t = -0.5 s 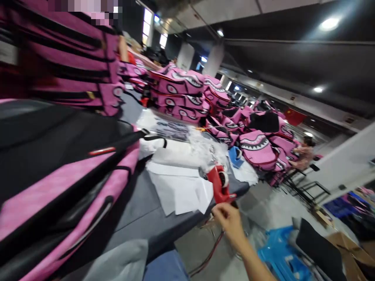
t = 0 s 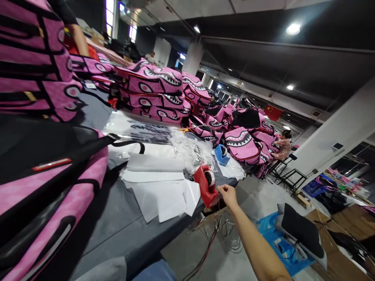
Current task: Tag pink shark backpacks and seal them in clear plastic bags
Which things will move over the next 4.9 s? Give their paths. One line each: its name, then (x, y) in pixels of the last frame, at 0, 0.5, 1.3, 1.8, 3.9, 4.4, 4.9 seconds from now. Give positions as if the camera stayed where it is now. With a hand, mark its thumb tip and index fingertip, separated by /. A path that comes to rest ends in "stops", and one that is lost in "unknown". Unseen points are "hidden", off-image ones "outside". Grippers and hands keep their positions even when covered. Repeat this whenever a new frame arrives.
piece of clear tape: (217, 191) (182, 215) outside hidden hidden hidden hidden
right hand: (217, 186)/(219, 192) (142, 238)/(150, 245) outside outside unknown

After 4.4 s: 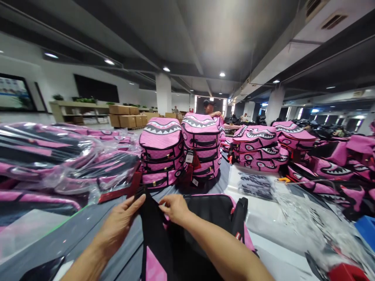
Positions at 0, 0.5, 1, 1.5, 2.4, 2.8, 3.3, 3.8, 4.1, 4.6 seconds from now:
pink and black shark backpack: (196, 242) (207, 239) (202, 233) (201, 233) (196, 239) (196, 237) outside (186, 263) (193, 262) (186, 272)
left hand: (149, 197)/(146, 200) (193, 197)/(187, 206) (228, 210)/(229, 208) (234, 209)/(230, 203) (181, 236)/(180, 226) (190, 202)/(188, 196) (186, 234)/(186, 228) unknown
right hand: (161, 208)/(158, 201) (194, 271)/(192, 273) (231, 197)/(234, 193) (245, 203)/(249, 200) (207, 209)/(208, 193) (211, 212)/(209, 197) (211, 234)/(207, 221) (201, 208)/(205, 201) (205, 224)/(204, 211) (201, 252)/(197, 238)

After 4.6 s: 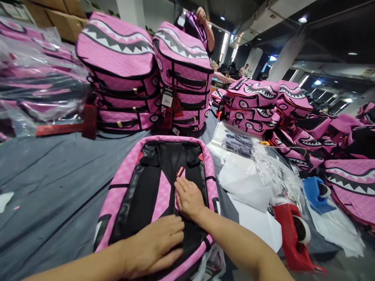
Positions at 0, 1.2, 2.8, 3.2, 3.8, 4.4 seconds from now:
pink and black shark backpack: (161, 203) (165, 203) (170, 180) stops
clear plastic bag: hidden hidden (225, 167) (229, 163) (217, 171) (203, 171)
left hand: (180, 244)/(175, 249) (181, 222)/(180, 195) (171, 180)/(175, 168) unknown
right hand: (176, 192)/(173, 182) (173, 188)/(171, 178) (232, 141)/(233, 140) (230, 131)/(231, 136) (181, 170)/(180, 174) (190, 189)/(187, 180)

